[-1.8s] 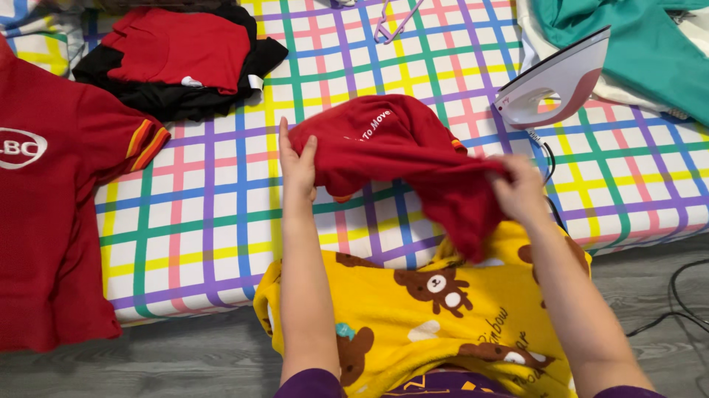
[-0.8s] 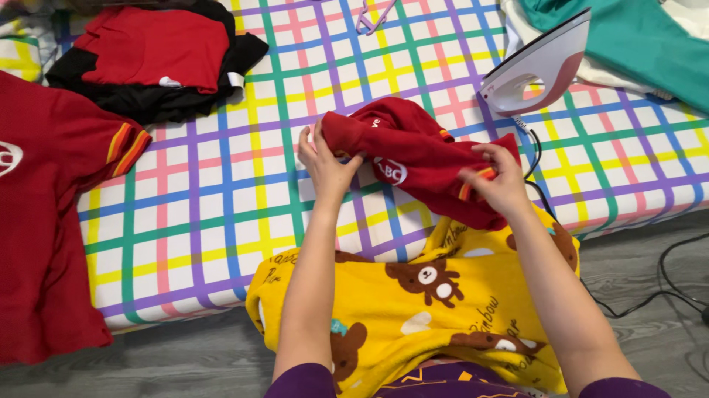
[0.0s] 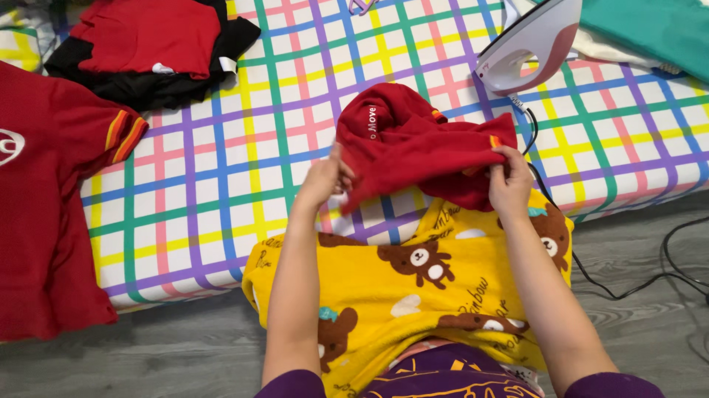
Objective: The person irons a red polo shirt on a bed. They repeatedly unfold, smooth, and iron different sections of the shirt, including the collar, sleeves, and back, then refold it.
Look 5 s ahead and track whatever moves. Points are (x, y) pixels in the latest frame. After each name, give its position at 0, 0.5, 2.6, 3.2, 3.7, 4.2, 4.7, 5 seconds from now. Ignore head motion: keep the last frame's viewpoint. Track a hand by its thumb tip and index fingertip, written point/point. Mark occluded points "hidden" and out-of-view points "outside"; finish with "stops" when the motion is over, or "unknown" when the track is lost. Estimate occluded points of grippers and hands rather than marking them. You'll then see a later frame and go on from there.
red polo shirt: (415, 146) (412, 146) (451, 174) (371, 202) (366, 211) (366, 210) (363, 210) (368, 200)
white and pink clothes iron: (532, 49) (532, 49) (532, 49) (532, 49) (532, 49) (532, 49) (532, 49) (552, 49)
left hand: (340, 145)/(350, 175) (366, 172)/(337, 175) (129, 29)/(73, 19) (312, 98)/(312, 86) (405, 115)/(403, 98) (442, 139)/(428, 103) (467, 142)/(448, 103) (483, 134)/(467, 97)
right hand: (496, 159)/(496, 148) (491, 161)/(493, 151) outside (444, 76)/(457, 66) (450, 133)/(456, 123) (466, 140)/(472, 127) (487, 130)/(504, 120) (533, 96)/(577, 70)

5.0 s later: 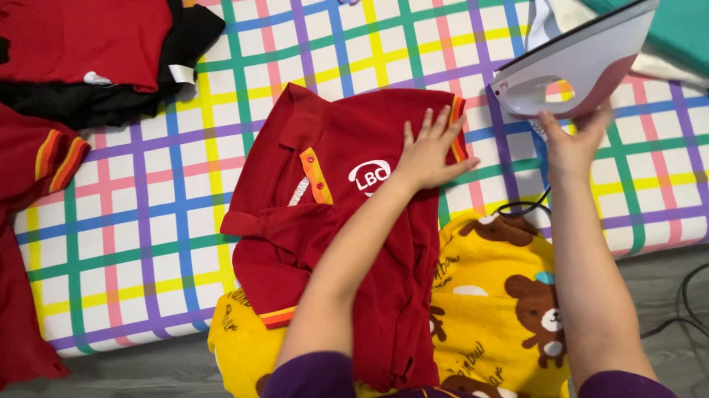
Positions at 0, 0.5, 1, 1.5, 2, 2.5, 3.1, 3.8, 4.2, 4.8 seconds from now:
white and pink clothes iron: (576, 66) (469, 125) (419, 148) (412, 120) (360, 133) (344, 128) (335, 149) (398, 156) (386, 142) (399, 169)
left hand: (479, 163)/(465, 112) (317, 147)/(280, 132) (310, 152)/(293, 137) (308, 152)/(281, 131) (310, 154)/(289, 126) (302, 150)/(287, 126) (298, 154)/(285, 125) (299, 156)/(284, 126) (301, 153)/(279, 121) (383, 147)/(362, 120)
right hand: (543, 117)/(599, 90) (478, 115)/(500, 79) (414, 132)/(419, 100) (409, 94)/(422, 64) (368, 124)/(367, 91) (354, 130)/(358, 98) (357, 154)/(348, 120) (409, 134)/(432, 102) (399, 111)/(415, 83) (413, 138)/(430, 104)

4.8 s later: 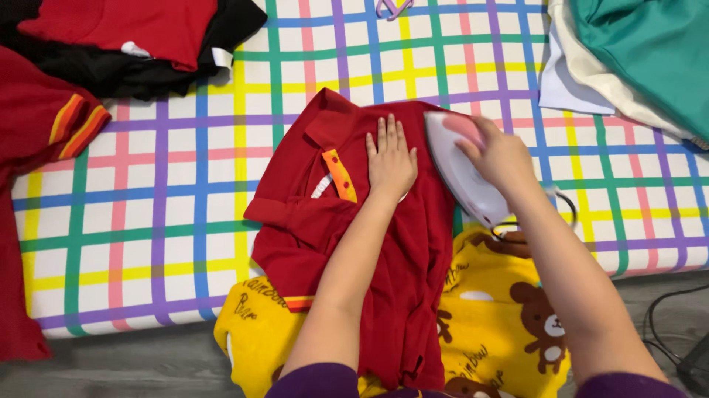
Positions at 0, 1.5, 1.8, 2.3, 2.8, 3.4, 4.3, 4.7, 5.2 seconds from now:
red polo shirt: (360, 232) (369, 227) (369, 227) (373, 226) (372, 224) (397, 259) (444, 39) (390, 109) (387, 117)
white and pink clothes iron: (468, 164) (663, 88) (648, 124) (658, 121) (646, 119) (646, 119) (646, 119) (646, 119) (618, 116)
left hand: (414, 148)/(397, 119) (418, 149)/(399, 118) (422, 146)/(402, 116) (412, 140)/(400, 114) (390, 114)/(377, 101) (369, 219)/(373, 199) (364, 95)/(391, 73) (357, 208)/(360, 184) (467, 182)/(468, 147)
right hand: (455, 140)/(474, 111) (607, 107)/(648, 103) (591, 135)/(625, 130) (586, 145)/(617, 125) (545, 198)/(574, 183) (523, 222)/(509, 207) unknown

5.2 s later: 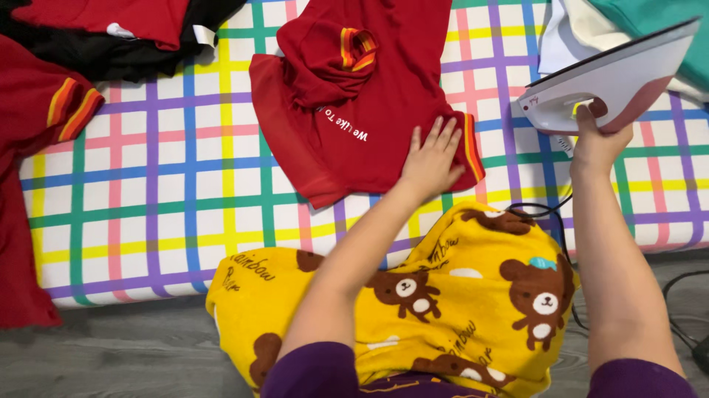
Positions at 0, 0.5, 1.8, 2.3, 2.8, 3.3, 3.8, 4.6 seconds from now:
red polo shirt: (371, 99) (369, 99) (334, 99) (341, 101) (344, 101) (346, 97) (351, 97) (358, 91)
white and pink clothes iron: (607, 86) (454, 115) (271, 154) (338, 156) (365, 103) (375, 97) (302, 146) (443, 125)
left hand: (457, 166)/(458, 129) (373, 205)/(378, 178) (265, 150)/(248, 141) (273, 156)/(260, 136) (320, 156)/(297, 128) (320, 154)/(297, 126) (312, 153)/(295, 123) (369, 178)/(353, 142)
right hand: (578, 113)/(610, 96) (474, 136)/(484, 101) (368, 162)/(384, 131) (432, 175)/(448, 147) (436, 117)/(454, 96) (439, 109)/(460, 94) (380, 163)/(398, 132) (477, 116)/(512, 98)

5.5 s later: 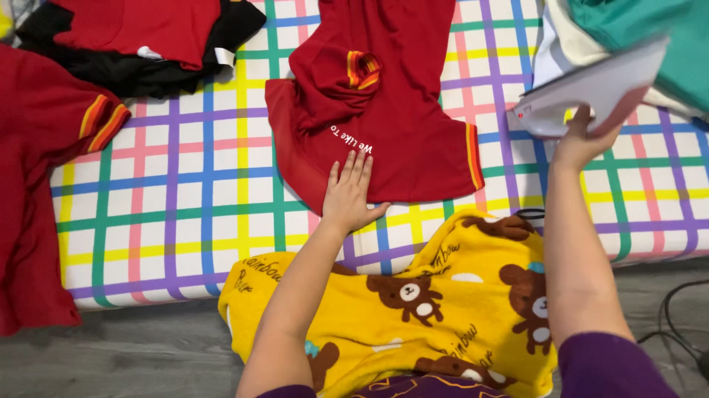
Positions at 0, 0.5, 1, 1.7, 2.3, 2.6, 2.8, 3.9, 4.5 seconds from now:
red polo shirt: (377, 105) (374, 104) (372, 88) (410, 147) (349, 183) (364, 201) (371, 196) (353, 192) (354, 189)
white and pink clothes iron: (593, 94) (590, 131) (641, 163) stops
left hand: (388, 203)/(367, 155) (388, 184)/(384, 175) (366, 82)/(392, 72) (81, 216)/(156, 168) (263, 162)/(271, 157) (322, 151)/(300, 150) (352, 142)/(329, 133) (383, 162)/(368, 152) (339, 102)/(353, 108)
right hand: (583, 101)/(606, 94) (558, 131)/(573, 124) (514, 190)/(554, 182) (594, 165)/(563, 131) (460, 213)/(439, 190) unknown

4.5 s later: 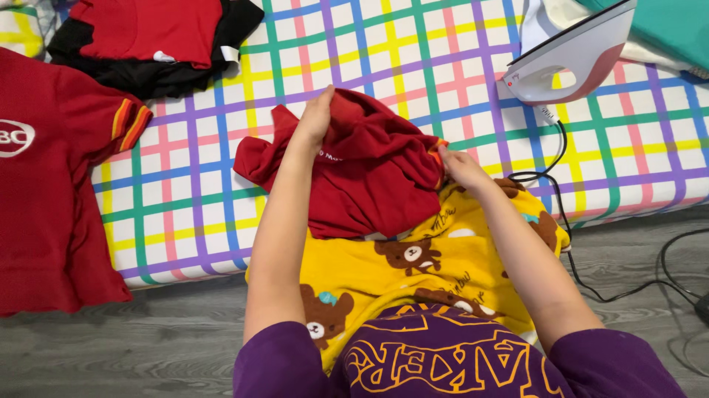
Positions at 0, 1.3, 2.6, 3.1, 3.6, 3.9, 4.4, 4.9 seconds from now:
red polo shirt: (354, 168) (364, 171) (382, 177) (367, 133) (393, 35) (361, 108) (359, 106) (350, 98)
white and pink clothes iron: (571, 59) (571, 59) (571, 59) (571, 59) (571, 59) (571, 59) (571, 59) (543, 53)
left hand: (329, 84)/(344, 90) (315, 130)/(275, 98) (319, 150)/(314, 139) (326, 126)/(305, 92) (305, 83)/(308, 64) (341, 197)/(340, 184) (425, 155)/(429, 132) (438, 168)/(435, 129)
right hand: (442, 148)/(432, 161) (479, 140)/(480, 113) (536, 130)/(537, 127) (535, 71)/(524, 46) unknown

